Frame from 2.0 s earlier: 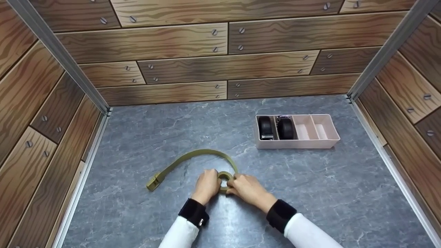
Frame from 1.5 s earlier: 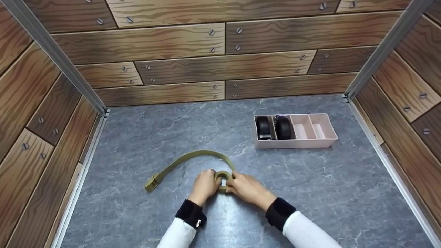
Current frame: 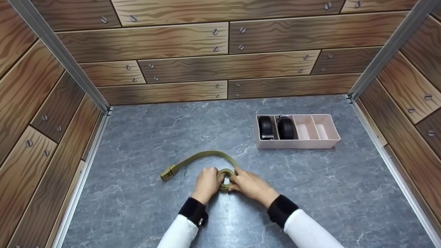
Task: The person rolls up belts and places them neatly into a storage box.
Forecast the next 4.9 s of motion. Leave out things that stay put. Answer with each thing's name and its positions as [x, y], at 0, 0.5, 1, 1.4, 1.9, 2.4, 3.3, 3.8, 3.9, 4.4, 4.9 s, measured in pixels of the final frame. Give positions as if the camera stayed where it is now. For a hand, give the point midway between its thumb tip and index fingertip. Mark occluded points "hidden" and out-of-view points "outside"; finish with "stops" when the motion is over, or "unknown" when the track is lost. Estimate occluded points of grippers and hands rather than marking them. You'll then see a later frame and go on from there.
left hand: [227, 179] [226, 180] [226, 179] [231, 175] [239, 163] [238, 167] [234, 171] [232, 172] [232, 171] [231, 171] [234, 171]
right hand: [237, 189] [236, 187] [242, 173] [240, 174] [245, 175] [245, 174] [244, 174] [246, 174] [245, 174] stops

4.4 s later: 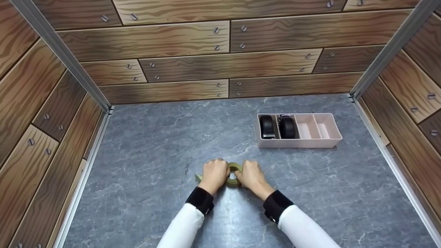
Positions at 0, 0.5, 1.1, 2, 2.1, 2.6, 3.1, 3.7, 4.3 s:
olive green canvas belt: [233, 174] [233, 177] [232, 181] [234, 174] [234, 173] [234, 173] [235, 175] [236, 170] [250, 169]
left hand: [232, 170] [235, 170] [237, 170] [226, 163] [227, 165] [235, 169] [235, 171] [236, 167] [251, 167]
right hand: [245, 175] [244, 175] [243, 177] [248, 175] [249, 175] [248, 174] [246, 174] [246, 165] [259, 166]

